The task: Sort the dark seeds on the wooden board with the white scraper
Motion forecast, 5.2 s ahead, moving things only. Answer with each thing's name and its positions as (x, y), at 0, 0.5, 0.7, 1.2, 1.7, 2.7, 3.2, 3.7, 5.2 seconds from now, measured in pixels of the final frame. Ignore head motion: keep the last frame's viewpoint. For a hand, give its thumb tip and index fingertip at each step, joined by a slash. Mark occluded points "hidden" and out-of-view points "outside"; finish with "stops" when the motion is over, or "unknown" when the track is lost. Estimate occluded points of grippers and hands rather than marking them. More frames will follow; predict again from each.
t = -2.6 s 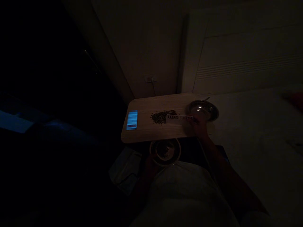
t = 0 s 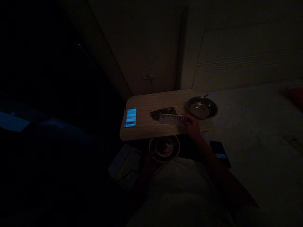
white slotted plastic scraper: (173, 119) (170, 120) (169, 121) (169, 126) (176, 131) (189, 120) (180, 124) (172, 129) (180, 126)
right hand: (181, 119)/(180, 117) (178, 119)/(176, 118) (177, 120)/(176, 118) (177, 124)/(176, 123) (185, 128)/(184, 127) (196, 127)/(196, 123) (188, 132)/(187, 129) (181, 134)/(179, 131) (188, 128)/(187, 126)

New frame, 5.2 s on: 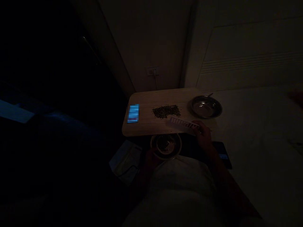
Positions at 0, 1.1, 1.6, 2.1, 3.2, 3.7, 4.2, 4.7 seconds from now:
white slotted plastic scraper: (183, 124) (182, 126) (183, 126) (186, 110) (180, 111) (179, 114) (180, 114) (182, 116)
right hand: (191, 126)/(190, 125) (191, 126)/(189, 125) (192, 126)/(191, 125) (193, 114)/(192, 110) (188, 112)/(186, 110) (187, 114)/(184, 111) (187, 115)/(184, 112) (191, 117)/(187, 114)

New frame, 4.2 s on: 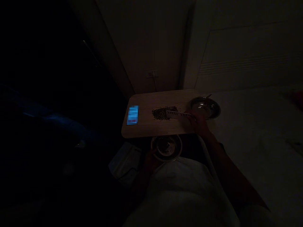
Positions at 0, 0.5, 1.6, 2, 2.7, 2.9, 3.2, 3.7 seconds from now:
white slotted plastic scraper: (179, 115) (181, 117) (180, 130) (182, 123) (181, 120) (181, 119) (184, 119) (178, 121)
right hand: (186, 116)/(183, 114) (190, 118)/(187, 116) (189, 131)/(186, 130) (191, 126)/(189, 124) (190, 123)/(187, 121) (189, 124)/(185, 121) (191, 122)/(189, 120) (186, 125)/(183, 122)

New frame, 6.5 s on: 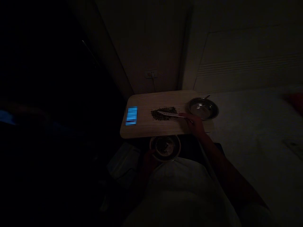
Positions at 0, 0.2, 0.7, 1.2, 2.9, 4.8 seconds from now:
white slotted plastic scraper: (171, 114) (173, 112) (169, 117) (167, 117) (172, 124) (176, 130)
right hand: (185, 119)/(179, 116) (183, 115)/(178, 112) (180, 118)/(173, 115) (179, 117)/(173, 115) (186, 123)/(179, 122) (191, 129)/(183, 129)

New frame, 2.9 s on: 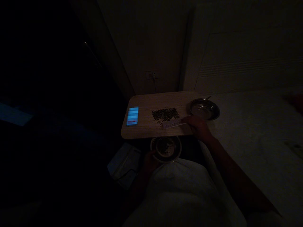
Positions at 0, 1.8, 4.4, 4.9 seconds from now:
white slotted plastic scraper: (173, 125) (177, 130) (171, 123) (170, 125)
right hand: (188, 124)/(181, 123) (193, 130)/(185, 129) (184, 127)/(178, 123) (184, 128)/(176, 125)

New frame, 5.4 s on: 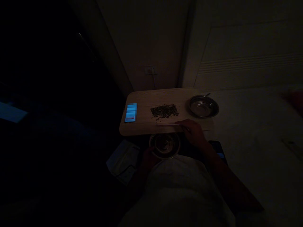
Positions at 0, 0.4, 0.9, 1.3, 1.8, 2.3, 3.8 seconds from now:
white slotted plastic scraper: (169, 125) (171, 126) (171, 127) (175, 131) (169, 120) (166, 117) (167, 121)
right hand: (183, 127)/(175, 125) (184, 128)/(177, 126) (184, 128)/(178, 126) (186, 131)/(180, 130) (182, 125)/(176, 121) (177, 122)/(171, 117) (179, 124)/(172, 120)

